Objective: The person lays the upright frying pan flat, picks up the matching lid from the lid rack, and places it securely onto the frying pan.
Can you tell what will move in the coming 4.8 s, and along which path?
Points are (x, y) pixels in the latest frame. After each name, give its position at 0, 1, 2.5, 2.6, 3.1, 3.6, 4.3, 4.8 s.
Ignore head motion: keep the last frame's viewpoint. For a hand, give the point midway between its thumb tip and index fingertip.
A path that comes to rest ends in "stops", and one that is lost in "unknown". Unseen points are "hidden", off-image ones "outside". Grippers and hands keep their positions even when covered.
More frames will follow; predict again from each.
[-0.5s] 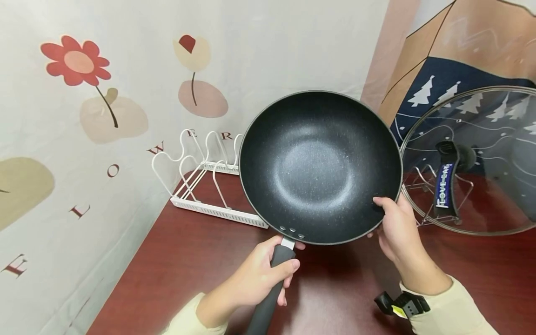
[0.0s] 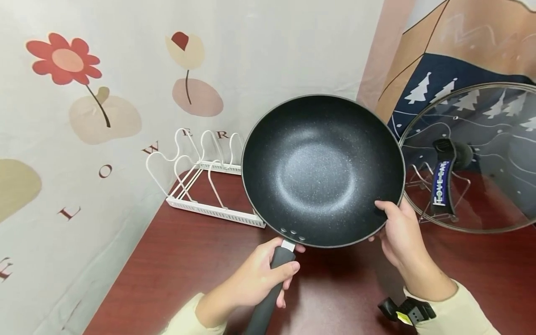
black frying pan: (322, 173) (323, 180) (329, 187) (329, 189) (329, 193) (327, 197) stops
right hand: (372, 189) (370, 195) (372, 202) (371, 203) (370, 207) (367, 211) (364, 212) (372, 206)

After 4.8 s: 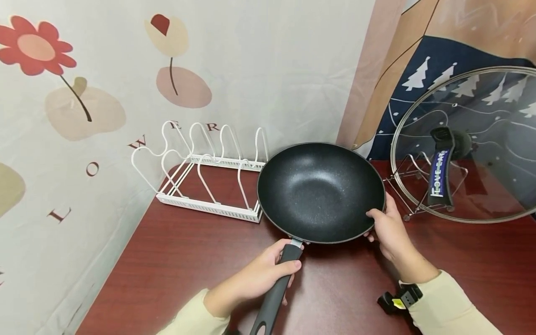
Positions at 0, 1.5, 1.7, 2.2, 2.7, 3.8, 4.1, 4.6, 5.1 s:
glass lid with black handle: (464, 143) (464, 143) (464, 143) (464, 143) (468, 145) (469, 145) (471, 146) (481, 147) (483, 147)
left hand: (295, 257) (295, 256) (295, 256) (295, 257) (295, 257) (276, 238) (292, 222) (338, 188) (379, 162)
right hand: (368, 199) (430, 179) (436, 176) (436, 166) (423, 160) stops

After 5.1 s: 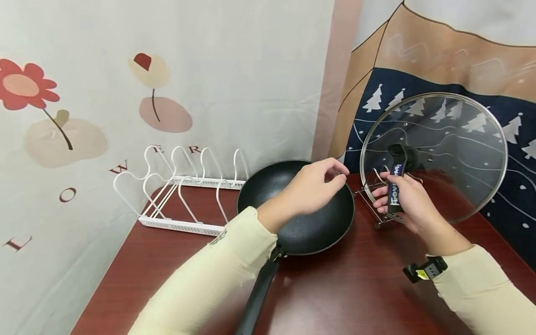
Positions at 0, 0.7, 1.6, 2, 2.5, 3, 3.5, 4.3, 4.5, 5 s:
glass lid with black handle: (428, 159) (427, 160) (427, 159) (427, 158) (427, 158) (426, 157) (428, 158) (446, 146) (451, 143) (455, 135)
left hand: (340, 176) (352, 162) (356, 162) (355, 170) (356, 176) (356, 177) (357, 177) (360, 158) (362, 157) (361, 152)
right hand: (378, 173) (378, 177) (375, 177) (374, 177) (376, 177) (376, 178) (378, 177) (389, 167) (391, 165) (390, 161)

